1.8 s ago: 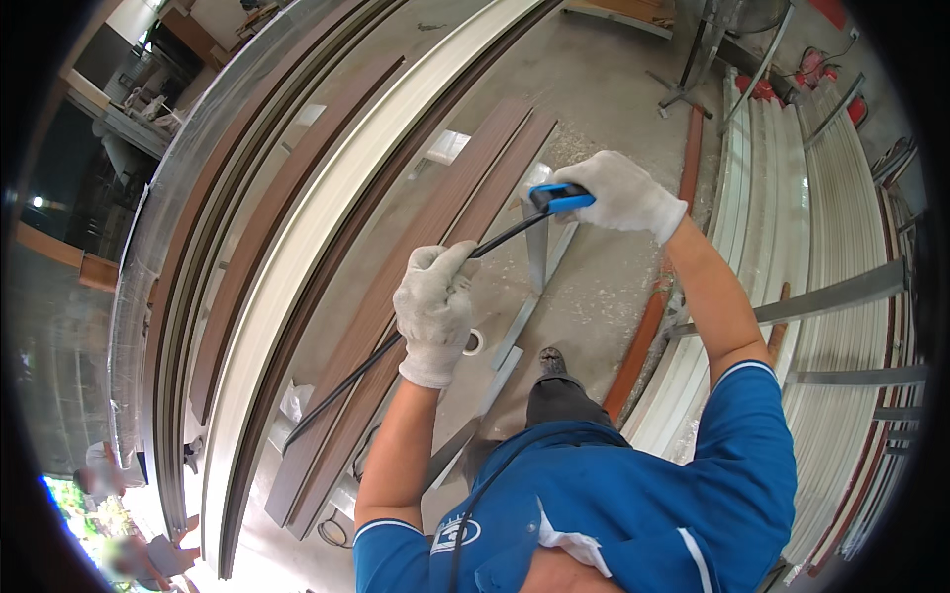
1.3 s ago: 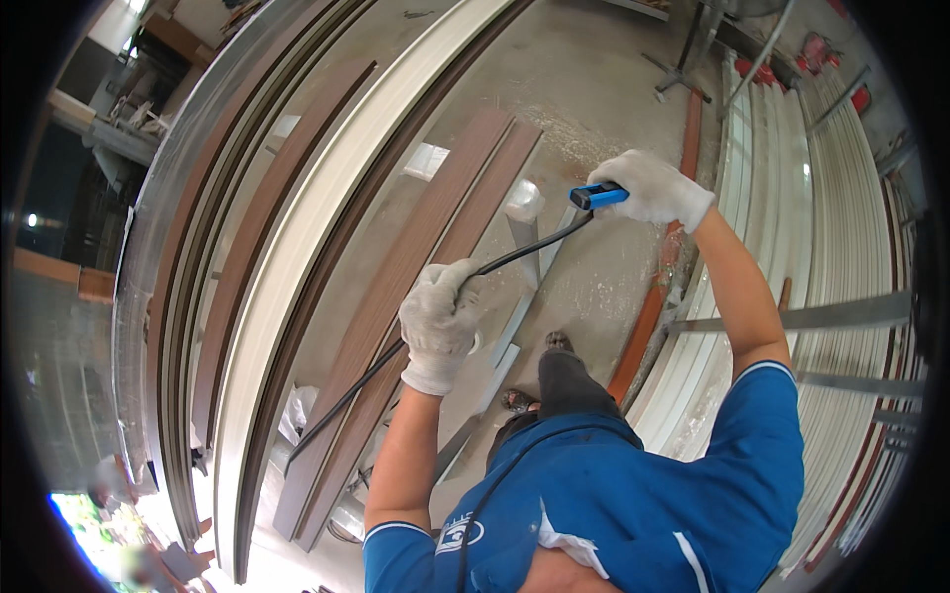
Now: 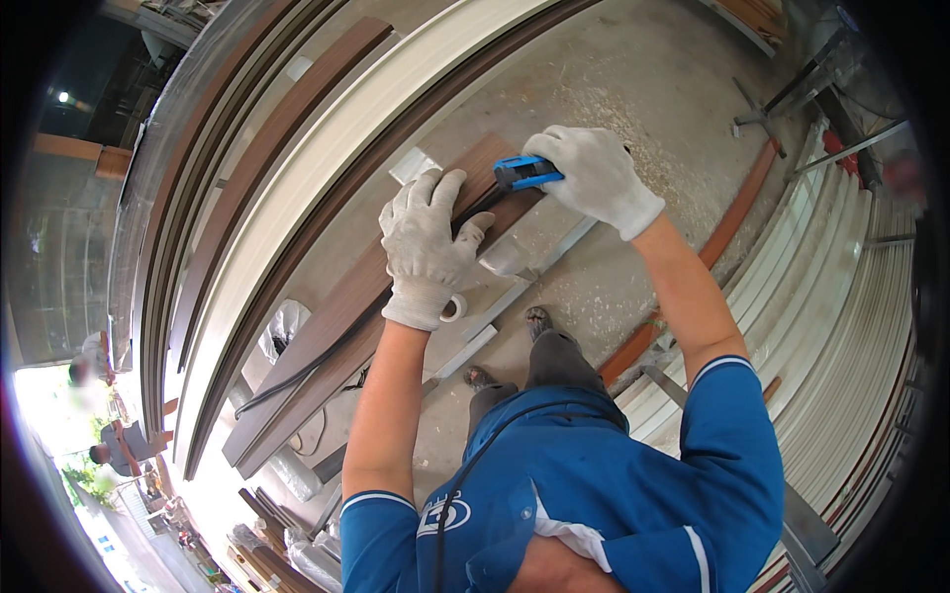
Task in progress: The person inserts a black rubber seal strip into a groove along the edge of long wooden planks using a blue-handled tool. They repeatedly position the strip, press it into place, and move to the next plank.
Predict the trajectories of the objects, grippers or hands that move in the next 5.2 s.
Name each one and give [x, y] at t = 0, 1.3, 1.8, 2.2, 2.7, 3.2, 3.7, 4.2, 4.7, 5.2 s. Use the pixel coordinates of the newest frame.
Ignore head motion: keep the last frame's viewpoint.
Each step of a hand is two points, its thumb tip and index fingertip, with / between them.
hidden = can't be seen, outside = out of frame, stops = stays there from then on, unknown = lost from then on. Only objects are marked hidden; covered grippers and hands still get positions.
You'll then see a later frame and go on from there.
blue-handled shears: [528, 172] [580, 158] [572, 150] [576, 160] [591, 146] [606, 157] [550, 191] [555, 162] [485, 231] [351, 358]
black rubber seal strip: [371, 307] [422, 282] [432, 275] [432, 271] [431, 256] [401, 292] [386, 299] [358, 346] [338, 377] [330, 376]
left hand: [484, 218]/[457, 175] [494, 195]/[501, 145] [515, 181]/[512, 155] [514, 180]/[514, 156] [461, 198]/[444, 153] [316, 383]/[305, 372] [312, 393]/[306, 388] [318, 404]/[310, 397] [323, 406]/[316, 400] [333, 396]/[328, 390]
right hand: [538, 167]/[535, 156] [544, 157]/[540, 151] [540, 147]/[539, 142] [545, 146]/[544, 144] [577, 153]/[589, 144] [598, 167]/[604, 147] [547, 203]/[560, 173] [555, 174]/[574, 168] [481, 244]/[503, 241] [353, 375]/[366, 361]

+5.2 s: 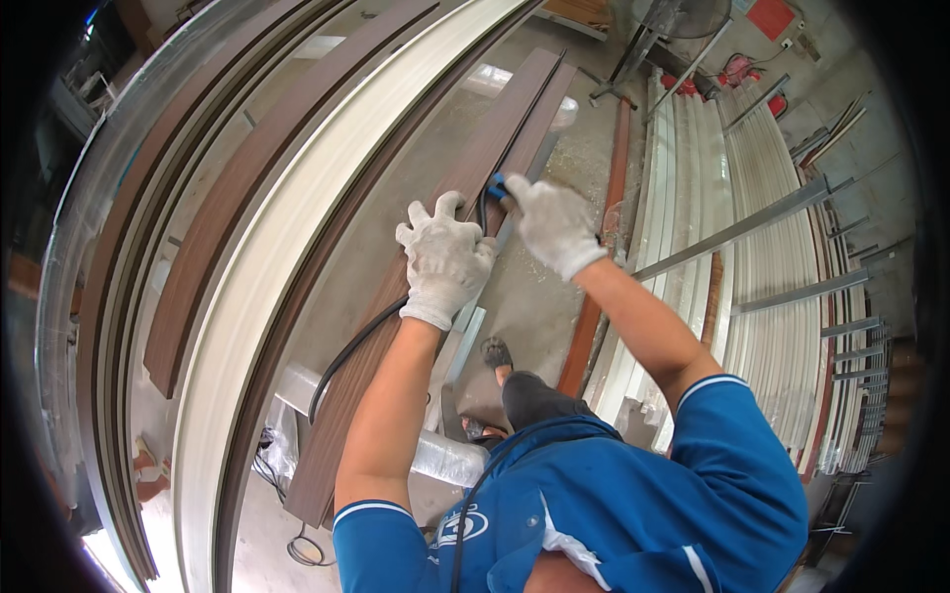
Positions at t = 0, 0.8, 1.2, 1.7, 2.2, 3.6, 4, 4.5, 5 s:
blue-handled shears: [499, 188] [562, 74] [498, 194] [495, 191] [493, 197] [408, 404] [406, 419] [387, 415] [353, 480]
black rubber seal strip: [482, 215] [476, 208] [478, 206] [391, 402] [398, 383] [356, 446] [355, 451] [364, 432] [366, 419]
left hand: [485, 247]/[471, 250] [479, 250]/[462, 257] [484, 240]/[467, 246] [357, 485]/[348, 470] [348, 507]/[337, 509] [344, 515]/[335, 515] [330, 509]/[315, 506] [328, 500]/[295, 468] [326, 491]/[301, 463]
right hand: [508, 200]/[514, 186] [565, 77]/[570, 77] [517, 195]/[517, 181] [503, 200]/[511, 193] [500, 204]/[510, 196] [410, 421]/[414, 390] [408, 435]/[414, 406] [391, 431]/[404, 416] [364, 496]/[370, 476]

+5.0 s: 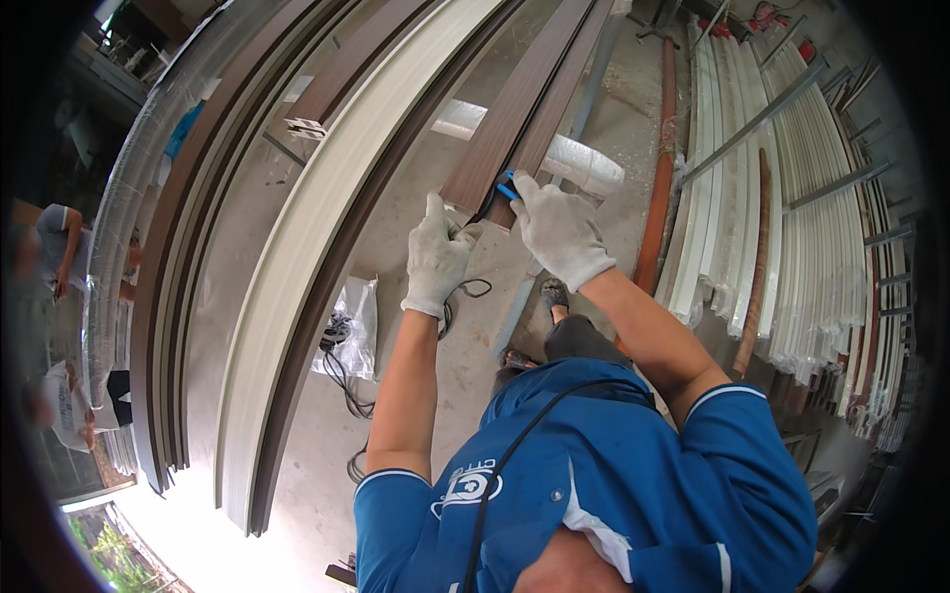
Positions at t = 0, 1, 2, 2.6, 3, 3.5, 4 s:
blue-handled shears: [508, 187] [474, 187] [475, 208] [529, 136] [546, 247] [557, 255] [537, 271]
black rubber seal strip: [525, 126] [550, 75] [550, 68] [538, 94] [528, 114] stops
left hand: [464, 233]/[444, 198] [475, 225]/[466, 219] [453, 245]/[451, 241] [473, 229]/[439, 227] [552, 292]/[528, 269] [461, 288]/[444, 269] [470, 279]/[472, 274]
right hand: [517, 204]/[524, 182] [491, 201]/[444, 185] [493, 213]/[448, 205] [519, 164]/[507, 136] [540, 221]/[529, 195] [567, 272]/[549, 266] [549, 293]/[558, 282]

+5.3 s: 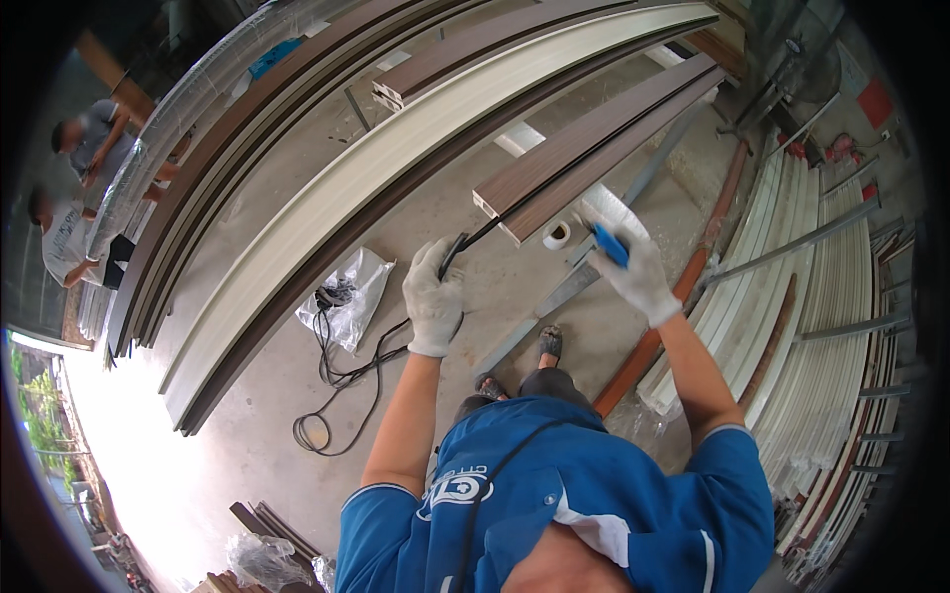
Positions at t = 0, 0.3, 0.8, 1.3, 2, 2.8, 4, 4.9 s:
blue-handled shears: [607, 245] [500, 199] [492, 202] [632, 122] [820, 92] [684, 40] [610, 34] [619, 51]
black rubber seal strip: [579, 160] [604, 142] [601, 147] [583, 161] stops
long black rubber seal strip: hidden hidden hidden [359, 355] [558, 302] [503, 100] [503, 160] [503, 160]
long cream and brown plank: [356, 178] [356, 178] [356, 178] [356, 178] [356, 178] [356, 178] [511, 108] [523, 109]
left hand: [461, 262]/[453, 240] [482, 249]/[473, 231] [464, 243]/[463, 241] [301, 328]/[317, 313] [397, 423]/[392, 424] [408, 183]/[417, 203] [390, 176]/[370, 169] [416, 202]/[390, 188]
right hand: [593, 261]/[600, 242] [519, 210]/[481, 181] [510, 218]/[488, 182] [594, 136]/[601, 133] [824, 56]/[808, 33] [665, 25]/[663, 32] [603, 48]/[607, 33] [634, 61]/[621, 40]

